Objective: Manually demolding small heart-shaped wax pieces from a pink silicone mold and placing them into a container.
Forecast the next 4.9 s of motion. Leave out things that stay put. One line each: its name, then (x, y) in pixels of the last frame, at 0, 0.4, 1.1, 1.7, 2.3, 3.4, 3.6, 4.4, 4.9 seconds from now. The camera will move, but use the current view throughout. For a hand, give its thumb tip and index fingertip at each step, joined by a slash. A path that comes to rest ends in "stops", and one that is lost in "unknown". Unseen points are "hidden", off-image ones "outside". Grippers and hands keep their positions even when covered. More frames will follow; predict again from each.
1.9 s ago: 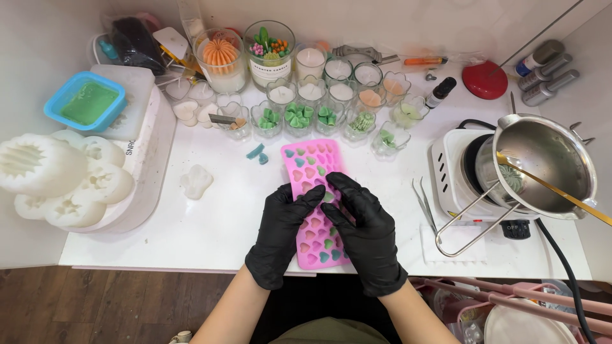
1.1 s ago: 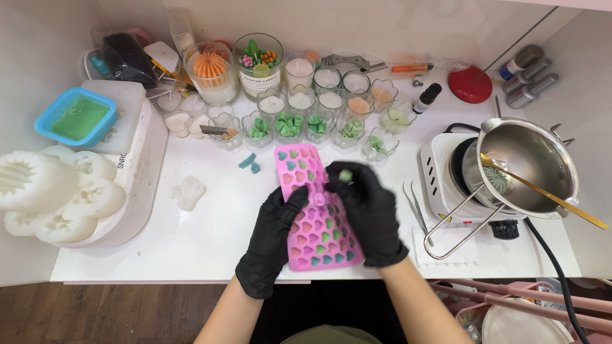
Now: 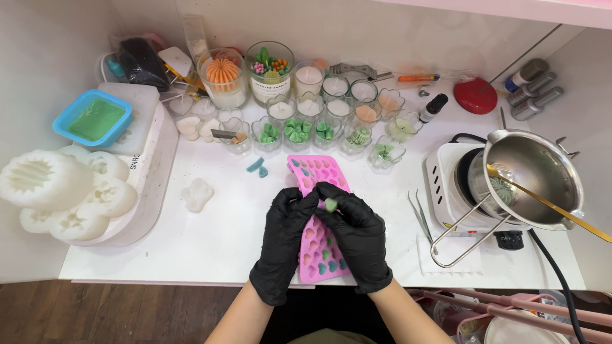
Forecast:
pink silicone heart mold: (320, 218) (333, 208) (336, 216) (338, 220) (339, 223) (337, 219) (336, 218) stops
left hand: (311, 203)/(311, 197) (319, 211)/(312, 192) (326, 220)/(325, 208) (328, 222)/(328, 207) (328, 226)/(330, 207) (316, 197)/(311, 204) (315, 198)/(316, 196) (309, 197)/(313, 190) (307, 197)/(309, 198)
right hand: (324, 214)/(329, 188) (379, 153)/(389, 126) (326, 214)/(321, 183) (334, 208)/(323, 189) (332, 209)/(324, 191) (352, 213)/(339, 199) (346, 221)/(331, 203) (350, 213)/(338, 201) (349, 220)/(335, 208)

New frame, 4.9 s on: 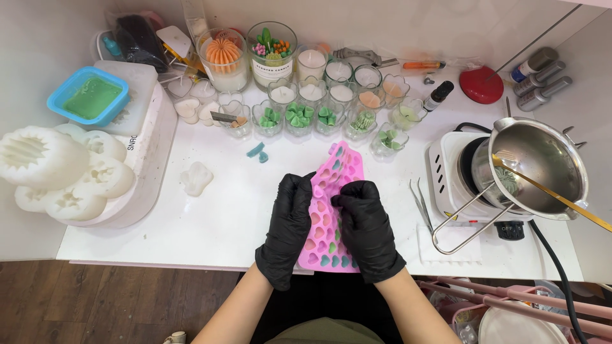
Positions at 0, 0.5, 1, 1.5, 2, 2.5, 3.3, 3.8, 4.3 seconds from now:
left hand: (306, 188)/(309, 189) (325, 174)/(320, 160) (322, 176)/(320, 170) (324, 180)/(320, 172) (322, 178)/(321, 168) (321, 178)/(322, 170) (320, 181)/(327, 173) (313, 174)/(316, 165) (306, 170)/(311, 166)
right hand: (349, 212)/(335, 199) (358, 207)/(346, 198) (330, 188)/(338, 162) (333, 186)/(338, 162) (382, 140)/(397, 117) (331, 198)/(346, 162) (330, 187)/(336, 162) (383, 145)/(396, 125) (317, 182)/(327, 151)

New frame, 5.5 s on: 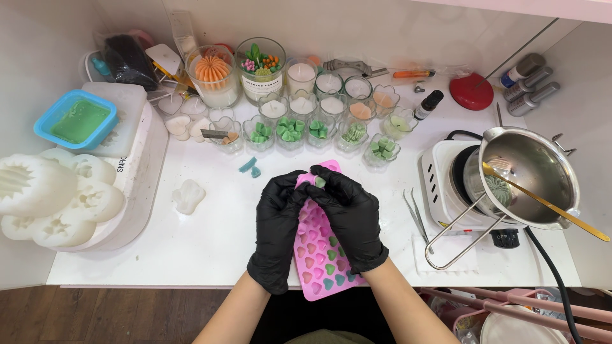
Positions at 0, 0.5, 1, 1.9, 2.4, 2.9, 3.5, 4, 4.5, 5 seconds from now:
pink silicone heart mold: (321, 230) (333, 229) (328, 232) (319, 236) (319, 238) (312, 237) (314, 230) (320, 231) (327, 214) (331, 210)
green wax heart: (320, 182) (381, 153) hidden hidden hidden hidden hidden hidden hidden hidden
left hand: (303, 192)/(300, 178) (306, 188)/(304, 173) (302, 181)/(310, 170) (302, 183)/(311, 176) (295, 183)/(305, 177) (304, 188)/(312, 177) (288, 176)/(293, 166) (299, 178)/(304, 165) (287, 162)/(298, 155) (332, 220)/(333, 192)
right hand: (314, 194)/(320, 173) (368, 157)/(369, 140) (319, 186)/(323, 174) (326, 206)/(311, 194) (331, 212)/(317, 203) (324, 215)/(307, 201) (311, 232)/(289, 222) (322, 227)/(311, 218) (360, 217)/(356, 206) (367, 201)/(364, 190)

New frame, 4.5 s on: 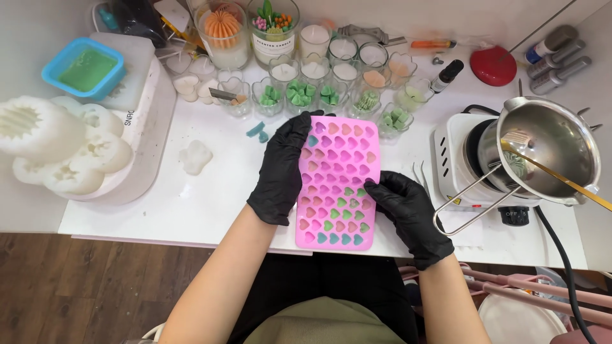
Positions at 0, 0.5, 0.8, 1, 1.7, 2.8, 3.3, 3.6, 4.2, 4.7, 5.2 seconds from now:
pink silicone heart mold: (338, 183) (343, 178) (341, 178) (342, 178) (333, 168) (336, 183) (340, 172) (337, 172) (344, 172) (351, 173) (350, 175)
green wax heart: (361, 192) (361, 192) (361, 192) (361, 192) (355, 173) (317, 116) hidden hidden hidden hidden hidden
green wax heart: hidden hidden hidden hidden hidden (352, 182) (352, 182) (352, 182) (358, 178) (362, 179) (329, 156)
left hand: (300, 127)/(312, 121) (345, 185)/(347, 160) (337, 181)/(337, 169) (336, 180)/(337, 167) (363, 190)/(355, 160) (322, 125)/(321, 101) (330, 163)/(328, 136) (353, 198)/(345, 161) (360, 197)/(356, 162) (362, 191)/(363, 166) (322, 160)/(338, 154)
right hand: (372, 188)/(368, 178) (380, 173)/(378, 162) (377, 179)/(378, 173) (386, 176)/(383, 170) (368, 182)/(367, 173) (371, 183)/(366, 174) (363, 191)/(362, 167) (365, 194)/(363, 170) (370, 194)/(368, 166) (371, 195)/(366, 166) (364, 198)/(361, 174)

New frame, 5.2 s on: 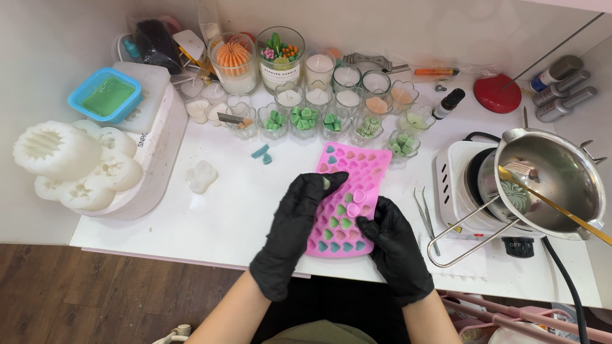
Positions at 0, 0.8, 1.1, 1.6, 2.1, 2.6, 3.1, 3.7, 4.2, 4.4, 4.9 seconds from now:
pink silicone heart mold: (348, 201) (351, 212) (349, 210) (345, 204) (342, 210) (337, 205) (336, 206) (341, 209) (351, 214) (352, 214) (342, 208)
green wax heart: (326, 183) (385, 148) hidden hidden hidden hidden hidden hidden hidden hidden hidden
green wax heart: hidden hidden hidden hidden hidden hidden hidden (340, 212) (337, 204) (326, 187) hidden
left hand: (319, 186)/(335, 180) (388, 157)/(388, 140) (407, 148)/(416, 120) (337, 214)/(339, 196) (345, 241)/(344, 211) (348, 241)/(342, 207) (348, 239)/(343, 206) (345, 224)/(340, 195) (343, 213)/(341, 194) (333, 196)/(333, 184) (399, 143)/(400, 117)
right hand: (362, 224)/(360, 199) (364, 236)/(366, 214) (367, 236)/(369, 213) (362, 227)/(364, 216) (360, 226)/(361, 213) (356, 216)/(361, 203) (354, 204)/(358, 188) (361, 213)/(357, 191) (362, 212)/(353, 201) (362, 212)/(356, 198) (358, 213)/(357, 192)

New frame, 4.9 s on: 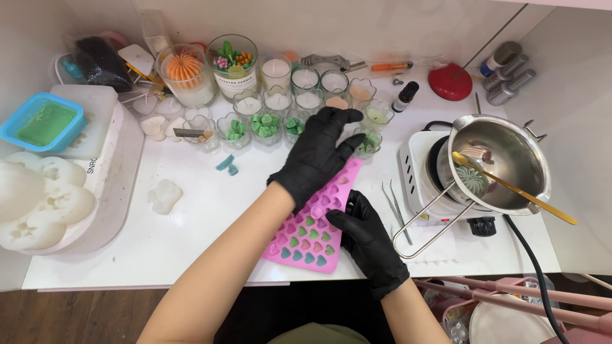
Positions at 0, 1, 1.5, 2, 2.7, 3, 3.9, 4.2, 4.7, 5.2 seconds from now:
pink silicone heart mold: (314, 212) (317, 218) (306, 228) (284, 230) (281, 225) (279, 221) (276, 219) (274, 216) (262, 216) (262, 221)
green wax heart: hidden (320, 229) (320, 230) (316, 209) hidden hidden hidden hidden hidden hidden
green wax heart: hidden hidden hidden hidden hidden (282, 242) (296, 231) (297, 207) hidden hidden
left hand: (361, 143)/(360, 117) (305, 246)/(307, 222) (299, 240)/(304, 230) (278, 240)/(280, 218) (267, 245)/(268, 226) (275, 254)/(276, 223) (274, 253)/(275, 211) (272, 247)/(271, 210) (257, 256)/(258, 222) (244, 241)/(247, 224)
right hand: (330, 215)/(328, 194) (333, 213)/(335, 192) (306, 243)/(312, 210) (302, 219)/(299, 198) (273, 146)/(263, 115) (290, 238)/(284, 211) (282, 247)/(277, 213) (288, 221)/(281, 209) (240, 142)/(230, 105) (255, 257)/(246, 223)

